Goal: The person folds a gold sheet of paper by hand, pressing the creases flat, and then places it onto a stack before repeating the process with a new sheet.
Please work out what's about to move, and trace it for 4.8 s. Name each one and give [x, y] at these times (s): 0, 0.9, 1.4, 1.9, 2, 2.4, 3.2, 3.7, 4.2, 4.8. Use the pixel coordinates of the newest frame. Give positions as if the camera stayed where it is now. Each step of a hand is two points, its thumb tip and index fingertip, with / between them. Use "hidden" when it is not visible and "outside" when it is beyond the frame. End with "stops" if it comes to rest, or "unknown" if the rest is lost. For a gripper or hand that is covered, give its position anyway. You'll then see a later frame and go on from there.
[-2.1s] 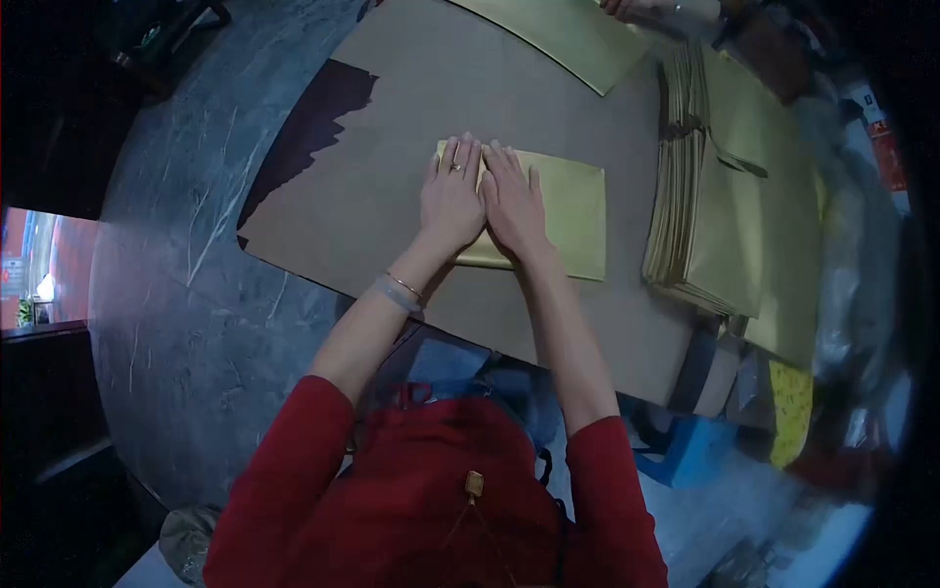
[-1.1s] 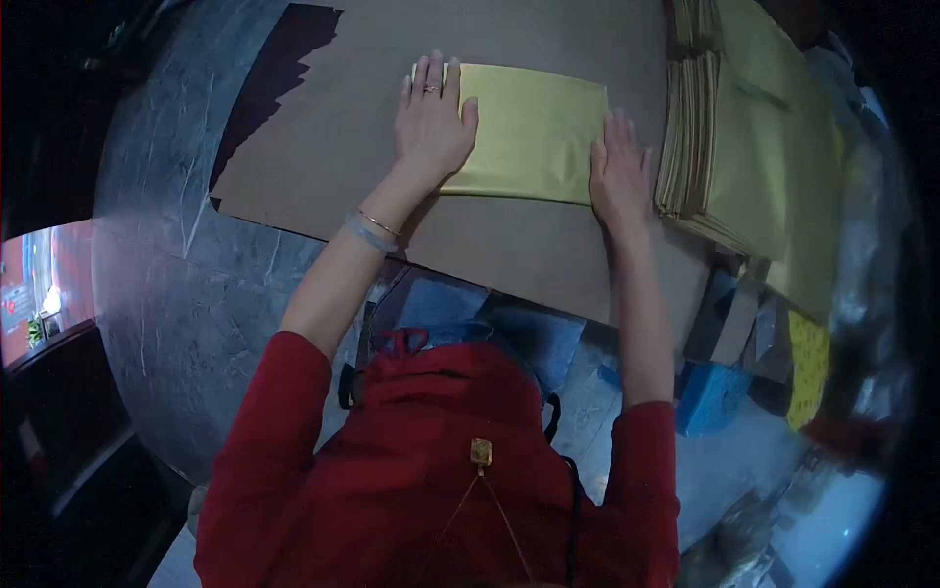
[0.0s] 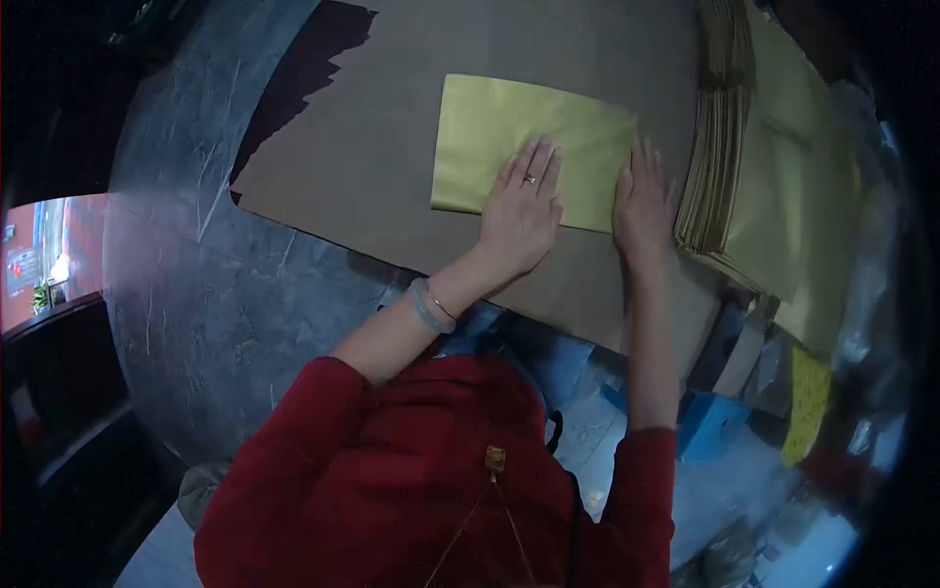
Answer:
small folded gold paper sheet: [535, 151] [538, 151] [543, 150] [542, 150] [542, 149] [541, 151] [546, 161] [556, 198] [548, 205] [544, 203]
left hand: [561, 199]/[555, 153] [487, 192]/[470, 143] stops
right hand: [628, 170]/[639, 141] [624, 171]/[641, 140] [484, 155]/[497, 116] [514, 165]/[529, 124] [533, 167]/[549, 128] [598, 177]/[616, 141] [621, 134]/[632, 128] [634, 254]/[643, 249] [603, 277]/[607, 266] [496, 177]/[478, 145]

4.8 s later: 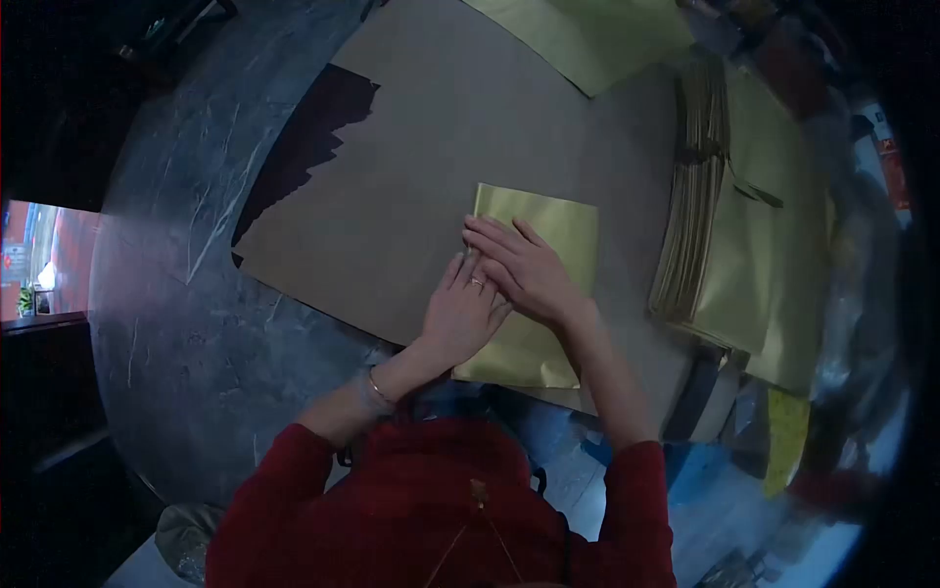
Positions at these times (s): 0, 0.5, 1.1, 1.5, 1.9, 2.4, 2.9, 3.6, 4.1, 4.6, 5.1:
left hand: [507, 307]/[494, 266] [505, 329]/[494, 279] [504, 326]/[496, 275] [502, 328]/[495, 280] [499, 330]/[492, 282] [514, 336]/[500, 275] [484, 287]/[481, 240] [487, 284]/[482, 234] [488, 286]/[483, 235] [484, 287]/[489, 208] [486, 264]/[485, 179]
right hand: [486, 265]/[470, 232] [492, 269]/[480, 237] [485, 217]/[481, 182] [487, 262]/[469, 238] [499, 281]/[492, 233] [563, 268]/[576, 229] [564, 304]/[593, 265] [524, 346]/[545, 307] [545, 348]/[570, 314] stops

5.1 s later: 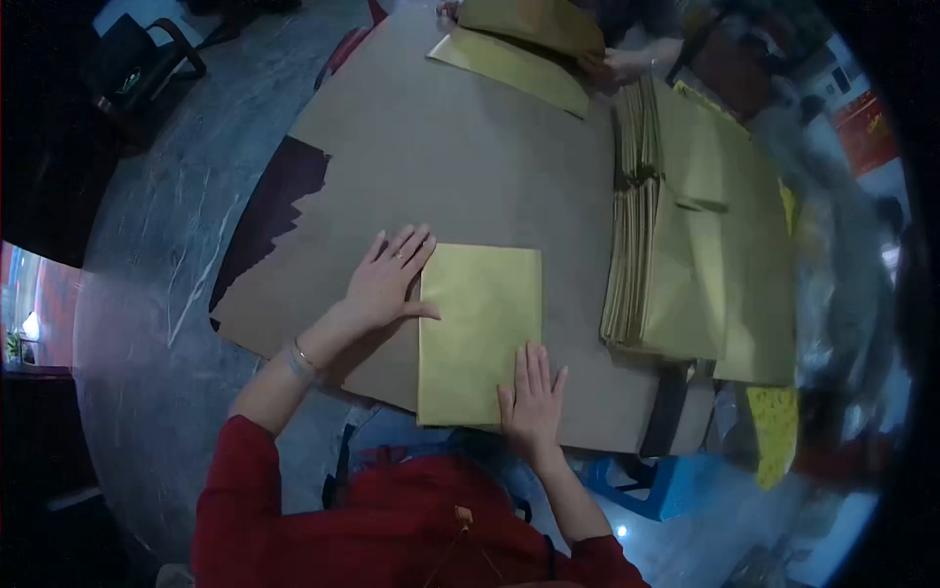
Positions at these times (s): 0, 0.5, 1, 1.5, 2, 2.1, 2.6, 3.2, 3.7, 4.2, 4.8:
small folded gold paper sheet: [480, 334] [482, 340] [492, 352] [502, 352] [600, 330] [633, 321] [685, 277] [699, 289] [710, 293] [721, 266] [721, 266]
left hand: [437, 316]/[428, 238] [437, 313]/[434, 247] [446, 382]/[436, 334] [472, 340]/[472, 332] [556, 335]/[553, 311] [605, 324]/[596, 302] [654, 278]/[641, 236] [664, 271]/[649, 234] [677, 328]/[679, 271] [652, 347]/[674, 316] [661, 364]/[680, 334]
right hand: [502, 387]/[524, 350] [522, 397]/[545, 364] [541, 406]/[551, 392] [536, 396]/[551, 380] [619, 401]/[624, 375] [636, 395]/[641, 372] [714, 332]/[728, 323] [709, 352]/[724, 337] [695, 358]/[724, 336] [721, 392]/[746, 378] [718, 381]/[727, 364]

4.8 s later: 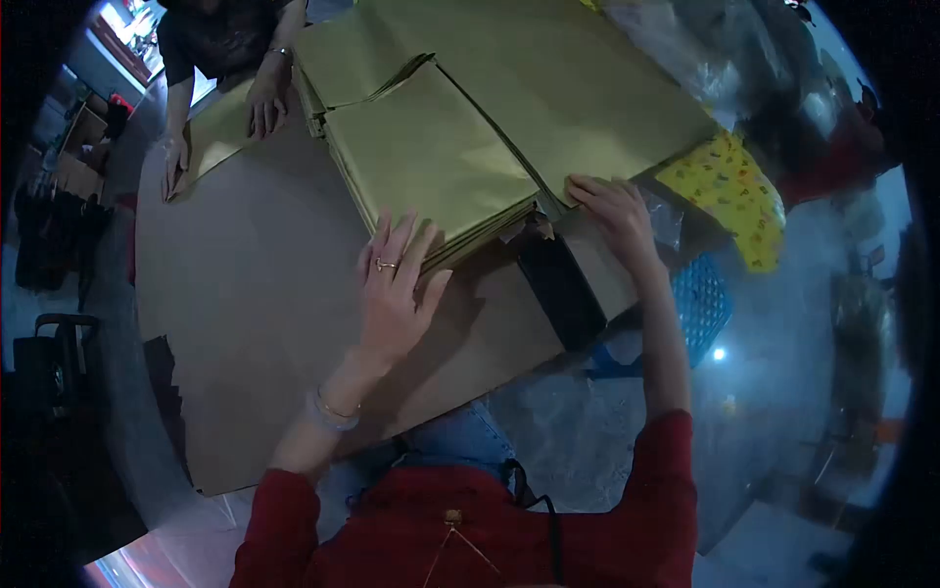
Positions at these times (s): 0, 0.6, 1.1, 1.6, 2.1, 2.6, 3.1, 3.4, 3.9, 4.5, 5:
large gold paper sheet: [551, 76] [551, 76] [551, 76] [551, 76] [551, 76] [551, 76] [551, 76] [551, 76] [551, 76] [551, 76] [536, 63]
left hand: [443, 274]/[430, 230] [566, 159]/[568, 145] [558, 146]/[558, 138] [561, 154]/[557, 146] [550, 162]/[558, 152] [557, 157]/[554, 149] stops
right hand: [584, 209]/[575, 184] [584, 190]/[587, 183] [593, 185]/[603, 161] [584, 187]/[592, 183] [580, 185]/[593, 183] [586, 177]/[593, 182] [575, 204]/[584, 166] [583, 196]/[579, 178] [594, 169]/[597, 164] [581, 209]/[576, 194] [581, 191]/[587, 185]

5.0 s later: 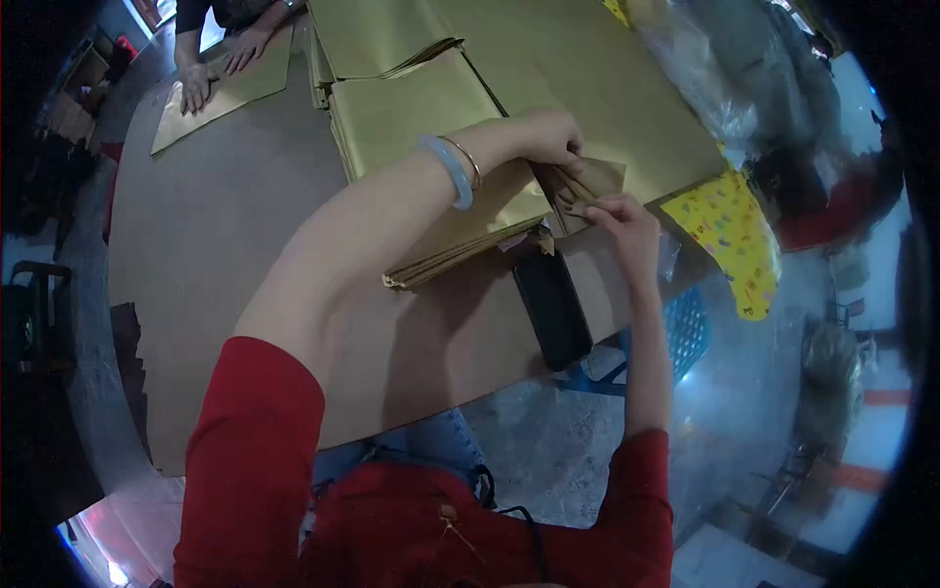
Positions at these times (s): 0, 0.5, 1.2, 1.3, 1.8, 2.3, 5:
right hand: [592, 212]/[599, 207] [604, 198]/[604, 207] [609, 181]/[621, 183] [603, 189]/[621, 187] [593, 206]/[619, 195] [603, 191]/[613, 190] unknown

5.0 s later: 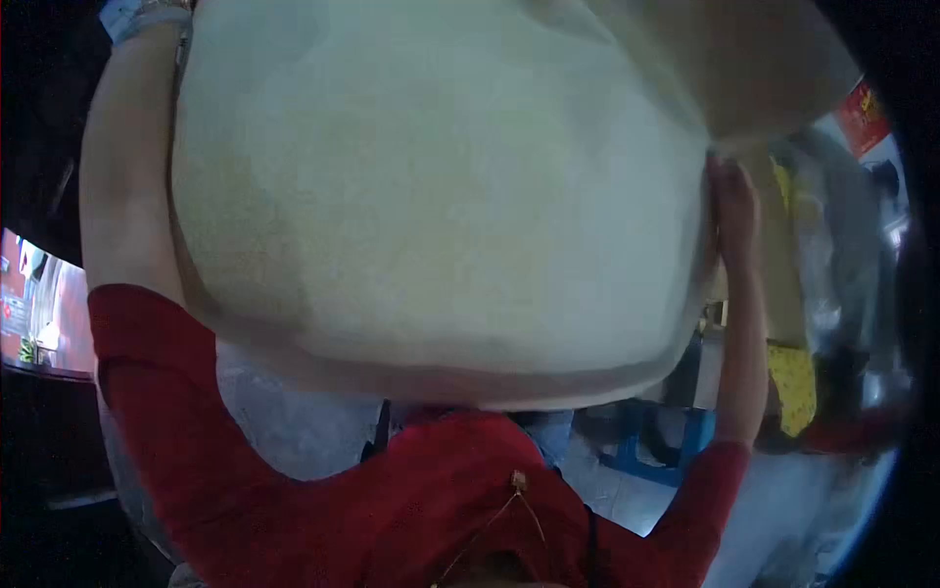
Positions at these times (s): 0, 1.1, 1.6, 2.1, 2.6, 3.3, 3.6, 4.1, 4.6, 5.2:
large gold paper sheet: hidden [472, 248] [472, 248] [480, 278] [479, 277] [473, 220] [480, 234] [489, 239] [488, 249] [477, 261]

